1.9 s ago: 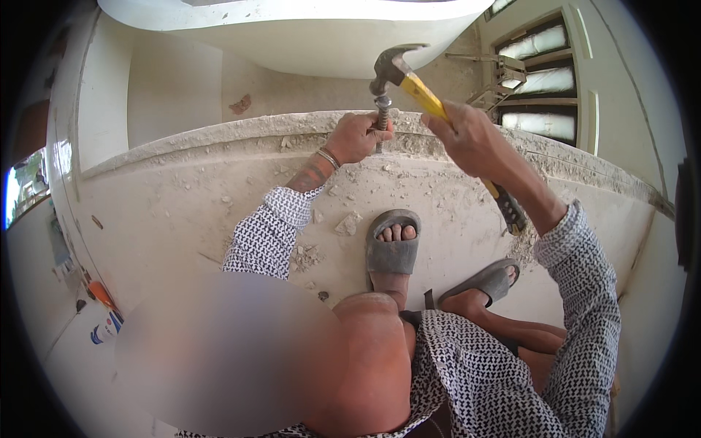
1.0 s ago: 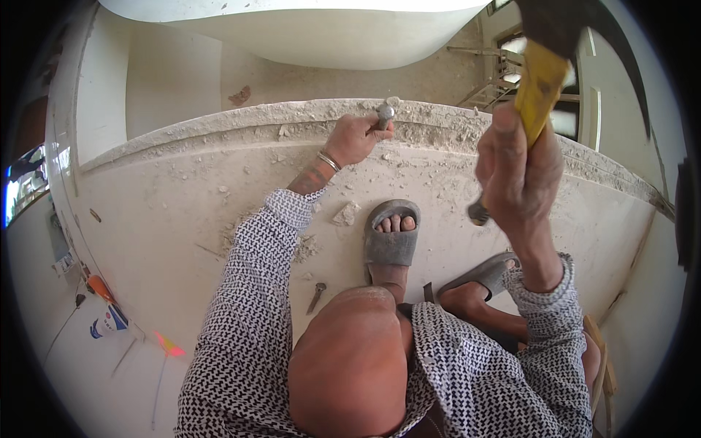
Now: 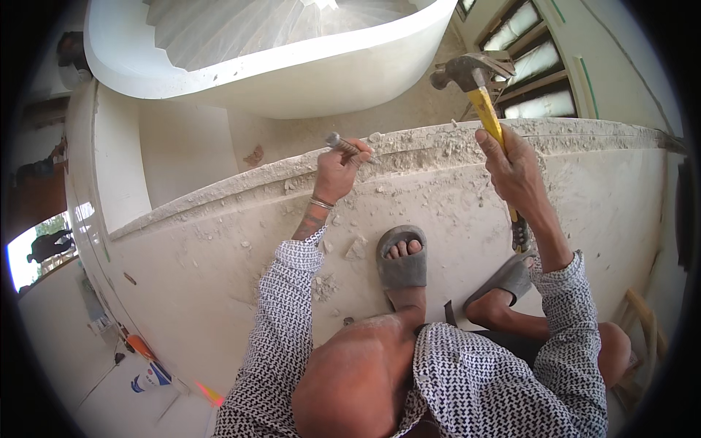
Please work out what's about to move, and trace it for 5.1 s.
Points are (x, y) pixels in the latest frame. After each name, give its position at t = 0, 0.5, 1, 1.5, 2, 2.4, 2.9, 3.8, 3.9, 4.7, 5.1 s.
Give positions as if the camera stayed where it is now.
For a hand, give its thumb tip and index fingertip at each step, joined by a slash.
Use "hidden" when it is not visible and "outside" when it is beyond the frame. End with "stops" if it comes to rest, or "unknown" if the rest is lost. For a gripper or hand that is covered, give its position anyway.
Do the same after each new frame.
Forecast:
yellow-handled claw hammer: (496, 137) (494, 148) (463, 97) (453, 70) (465, 93) (443, 82) (434, 58) (431, 122) (430, 109) (528, 168) (515, 162)
steel chisel: (352, 150) (368, 151) (372, 150) (375, 154) (376, 144) (377, 144) (377, 149) (382, 148) (379, 144) (385, 154) (381, 154)
left hand: (366, 153)/(364, 151) (382, 156)/(378, 152) (383, 157)/(379, 154) (386, 163)/(383, 161) (388, 149)/(384, 145) (388, 152)/(384, 148) (388, 160)/(383, 155) (394, 155)/(390, 150) (391, 153)/(388, 150) (398, 152)/(393, 152) (398, 154)/(393, 152)
right hand: (480, 134)/(485, 150) (477, 144)/(483, 156) (450, 102)/(460, 117) (412, 101)/(421, 102) (446, 99)/(453, 115) (425, 86)/(440, 105) (414, 72)/(422, 89) (424, 132)/(433, 134) (419, 121)/(431, 128) (521, 169)/(532, 179) (505, 159)/(514, 175)

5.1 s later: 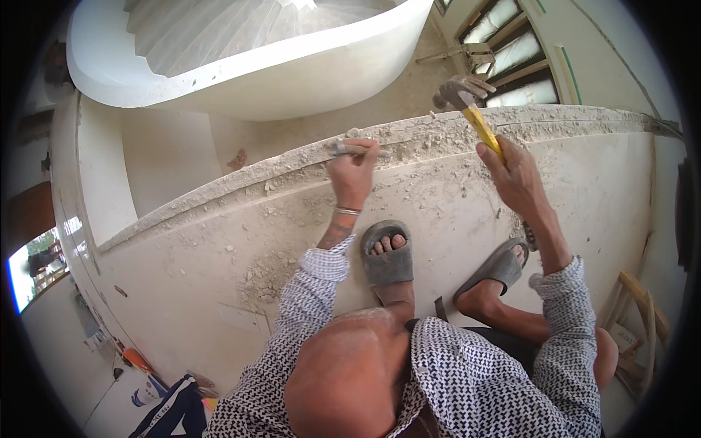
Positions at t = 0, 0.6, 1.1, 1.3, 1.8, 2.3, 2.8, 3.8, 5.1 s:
yellow-handled claw hammer: (495, 150) (487, 176) (479, 169) (523, 185) (523, 218) (477, 211) (500, 203) (506, 206) (501, 210)
steel chisel: (359, 150) (441, 159) (436, 158) (434, 155) (431, 154) (430, 152) (426, 152) (413, 148) (290, 171)
left hand: (376, 149)/(371, 147) (440, 161)/(443, 154) (440, 162)/(445, 152) (438, 160)/(444, 149) (434, 162)/(441, 150) (439, 156)/(442, 145) (438, 161)/(439, 148) (434, 144)/(424, 148) (261, 157)/(273, 173)
right hand: (485, 147)/(495, 163) (480, 153)/(479, 165) (474, 153)/(471, 161) (531, 168)/(518, 172) (529, 209)/(517, 211) (475, 198)/(469, 210) (504, 184)/(496, 198) (510, 188)/(499, 201) (502, 189)/(495, 208)

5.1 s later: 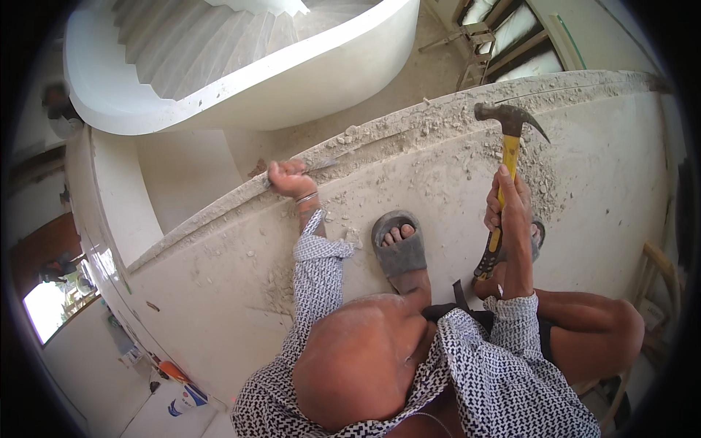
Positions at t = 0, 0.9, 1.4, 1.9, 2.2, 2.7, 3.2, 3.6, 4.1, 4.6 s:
yellow-handled claw hammer: (505, 188) (494, 193) (459, 198) (464, 190) (515, 173) (493, 179) (446, 188) (469, 178) (439, 196) (487, 169)
steel chisel: (300, 173) (335, 164) (404, 142) (396, 144) (395, 150) (400, 144) (390, 144) (389, 144) (382, 145) (408, 142)
left hand: (271, 164)/(284, 177) (338, 146)/(343, 155) (423, 135)/(415, 131) (420, 138)/(413, 137) (422, 143)/(417, 142) (420, 133)/(414, 135) (414, 135)/(409, 134) (416, 135)/(408, 134) (407, 136)/(400, 135) (419, 133)/(417, 129)
right hand: (504, 166)/(500, 187) (493, 170)/(488, 190) (466, 172)/(458, 191) (468, 170)/(460, 187) (523, 155)/(509, 170) (499, 162)/(486, 175) (443, 162)/(441, 183) (472, 158)/(465, 176) (437, 169)/(437, 186) (490, 151)/(483, 165)

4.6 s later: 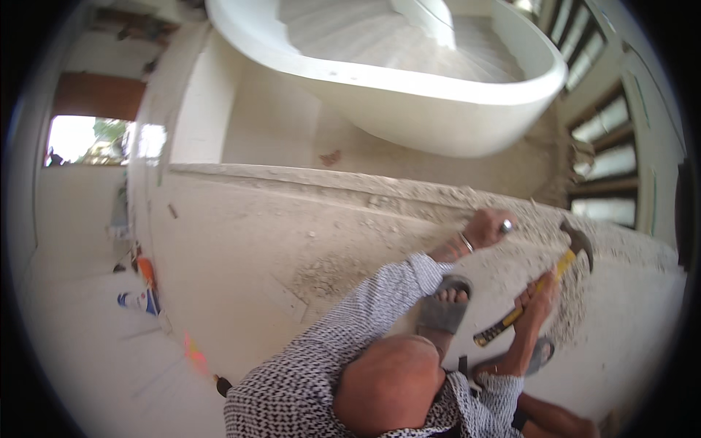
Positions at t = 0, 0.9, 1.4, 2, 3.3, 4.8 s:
yellow-handled claw hammer: (544, 283) (540, 288) (543, 288) (540, 295) (576, 321) (637, 345)
steel chisel: (498, 228) (469, 207) (494, 208) (441, 200) (542, 243) (538, 235)
left hand: (510, 225)/(510, 222) (475, 189)/(467, 204) (499, 185)/(494, 202) (451, 182)/(445, 199) (557, 240)/(548, 240) (547, 235)/(543, 232)
right hand: (554, 270)/(542, 278) (551, 272)/(541, 284) (550, 273)/(540, 285) (550, 279)/(539, 288) (586, 313)/(582, 302) (637, 329)/(625, 332)

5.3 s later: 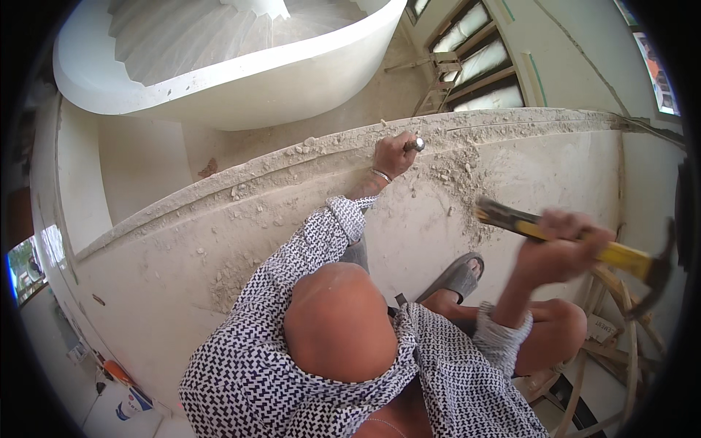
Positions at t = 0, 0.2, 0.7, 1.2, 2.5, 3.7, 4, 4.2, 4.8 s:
yellow-handled claw hammer: (580, 243) (476, 213) (577, 212) (605, 249) (578, 230) (589, 216) (464, 205) (554, 223) (457, 205)
right hand: (563, 217)/(549, 222) (471, 204)/(469, 212) (559, 200)/(550, 204) (569, 214)/(557, 220) (527, 197)/(531, 193) (553, 189)/(559, 183) (447, 213)/(447, 207) (513, 193)/(517, 188) (444, 209)/(444, 204)

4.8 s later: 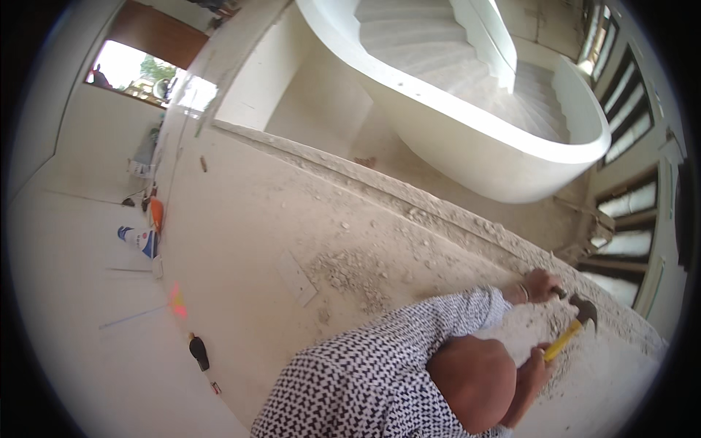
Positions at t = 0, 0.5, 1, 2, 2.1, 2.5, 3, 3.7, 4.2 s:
yellow-handled claw hammer: (551, 353) (575, 362) (603, 379) (611, 395) (584, 378) (589, 385) (550, 349) (595, 370) (567, 377)
steel chisel: (548, 287) (545, 283) (544, 281) (546, 280) (548, 281) (544, 279) (547, 281) (541, 275) (533, 264)
left hand: (555, 291)/(553, 288) (556, 288)/(553, 284) (555, 285)/(549, 282) (556, 284)/(550, 282) (557, 285)/(551, 282) (553, 282)/(548, 280) (555, 283)/(549, 280) (548, 279)/(541, 276) (542, 259)/(534, 262)
right hand: (541, 349)/(544, 346) (569, 349)/(573, 348) (590, 363)/(595, 363) (608, 366)/(611, 365) (579, 358)/(584, 357) (577, 358)/(581, 357) (554, 351)/(559, 350) (590, 355)/(594, 353) (563, 363)/(567, 363)

